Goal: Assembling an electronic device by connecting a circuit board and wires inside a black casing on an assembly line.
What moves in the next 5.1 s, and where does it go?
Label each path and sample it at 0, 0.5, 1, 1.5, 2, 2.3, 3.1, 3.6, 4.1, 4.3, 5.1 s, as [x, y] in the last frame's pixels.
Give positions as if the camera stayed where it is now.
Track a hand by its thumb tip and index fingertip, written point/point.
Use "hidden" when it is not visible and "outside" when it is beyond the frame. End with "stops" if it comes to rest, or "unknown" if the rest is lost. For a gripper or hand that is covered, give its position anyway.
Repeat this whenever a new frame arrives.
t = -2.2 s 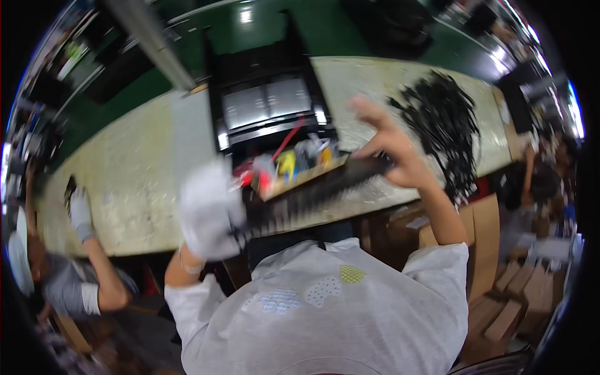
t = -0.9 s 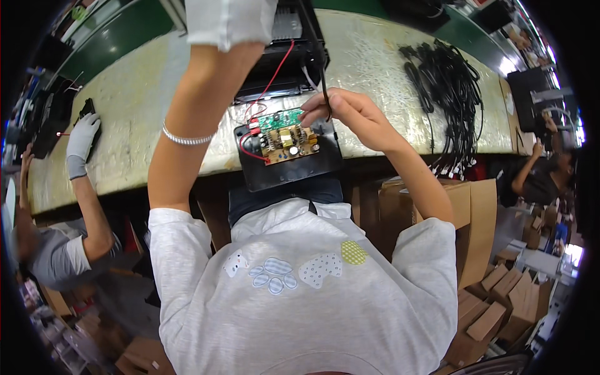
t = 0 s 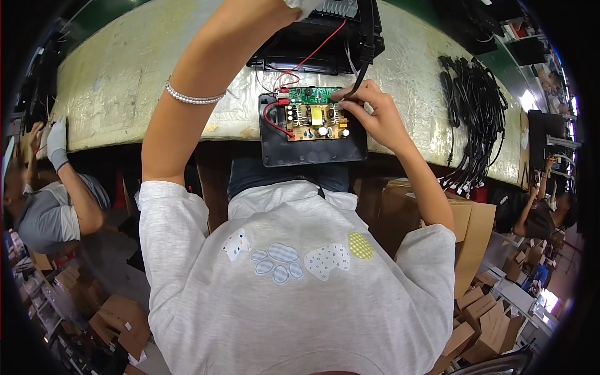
black panel with circuit board: [313, 126] [313, 126] [313, 126] [313, 126] [313, 126] [313, 126] [313, 126] [313, 126] [313, 126] [313, 126] [334, 134]
black power cord: [367, 42] [349, 31] [358, 22] [358, 22] [358, 22] [358, 22] [358, 22] [358, 22] [358, 22] [358, 22] hidden
white cable tie: hidden hidden hidden [354, 78] [349, 72] [346, 67] [360, 80] [364, 81] [370, 70] [372, 69] hidden
left hand: outside outside [328, 83]/[330, 79] [349, 84]/[348, 79] [339, 67]/[336, 69] [341, 74]/[342, 70] [334, 87]/[360, 76] [350, 77]/[359, 71] [362, 73]/[341, 62] [362, 75]/[344, 63] [300, 185]/[314, 179]
right hand: [345, 106]/[338, 99] [353, 109]/[356, 101] [406, 106]/[402, 98] [363, 78]/[357, 82] [361, 90]/[361, 83] [354, 88]/[351, 78] [362, 83]/[364, 77] [374, 83]/[376, 83] [367, 82]/[375, 85] [371, 84]/[382, 86] [299, 89]/[285, 88]

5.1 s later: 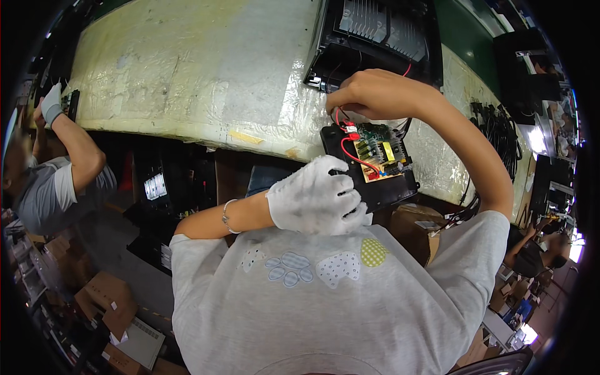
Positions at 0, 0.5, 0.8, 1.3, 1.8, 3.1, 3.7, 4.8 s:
black device casing: [378, 39] [378, 39] [378, 39] [378, 39] [378, 39] [378, 39] [386, 28] outside
black panel with circuit board: [371, 164] [376, 158] [381, 155] [381, 144] [386, 141] [381, 136] hidden hidden
red and black wires: [337, 113] [362, 96] [376, 93] [378, 81] [375, 79] [378, 78] hidden hidden
left hand: [339, 211]/[354, 209] [360, 162]/[349, 123] [359, 154]/[359, 127] [365, 131]/[360, 102] [358, 127]/[363, 103] [358, 124]/[361, 97] [378, 17]/outside [382, 38]/[377, 3]
right hand: [349, 116]/[335, 111] [377, 124]/[385, 100] [384, 110]/[393, 96] [401, 111]/[400, 102] [387, 87]/[385, 78] [389, 105]/[400, 76] [440, 1]/[448, 6] [460, 32]/[466, 26]

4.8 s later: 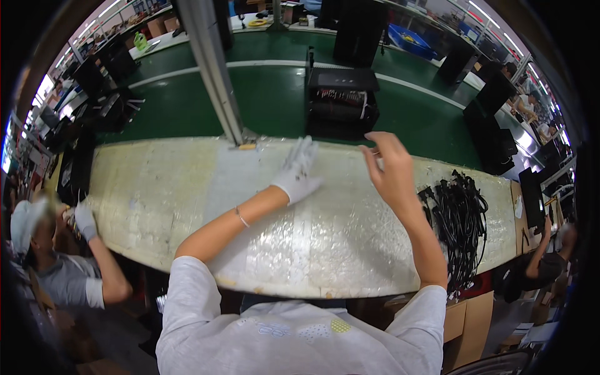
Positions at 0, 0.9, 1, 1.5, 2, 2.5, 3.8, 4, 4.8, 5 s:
left hand: [319, 173]/[310, 140] [308, 215]/[310, 187] [308, 214]/[309, 189] [293, 223]/[291, 208] [292, 223]/[291, 208] [228, 101]/[263, 97] [140, 5]/outside unknown

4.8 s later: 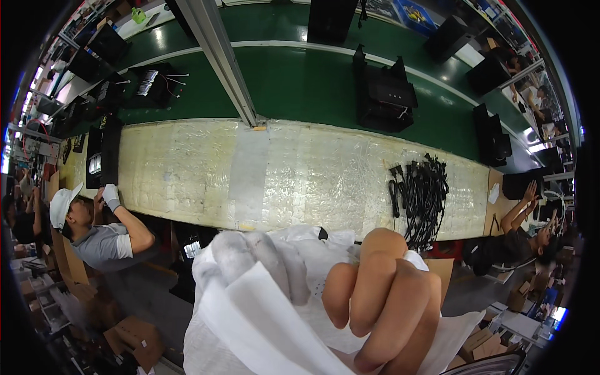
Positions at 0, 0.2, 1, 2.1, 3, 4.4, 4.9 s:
white paper tissue: [305, 347] [302, 359] [299, 207] [337, 345] hidden [302, 150] [296, 125]
left hand: [234, 332]/[239, 325] [217, 336]/[236, 316] outside/[146, 218] [260, 358]/[276, 334] outside [249, 155]/[242, 130] [264, 139]/[230, 111]
right hand: outside outside [368, 207]/[327, 165] [399, 364]/[408, 348] [424, 359]/[372, 370] [378, 165]/[358, 134] [351, 131]/[346, 110]

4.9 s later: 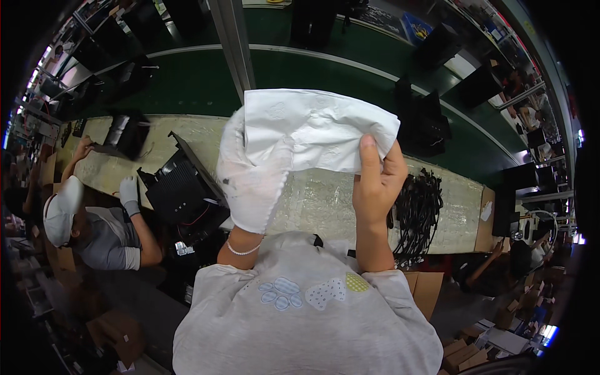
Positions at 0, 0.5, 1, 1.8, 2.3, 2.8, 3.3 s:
white paper tissue: [319, 129] [344, 249] [415, 329] [332, 146] [355, 110] hidden hidden
left hand: [288, 138]/[258, 109] [310, 243]/[291, 217] [294, 233]/[291, 211] [294, 156]/[270, 130] [276, 217]/[290, 161] [244, 189]/[263, 174] [236, 175]/[253, 171]
right hand: [366, 140]/[362, 120] [428, 209]/[399, 201] [423, 302]/[414, 305] [382, 174]/[373, 149] [367, 125]/[364, 104] unknown

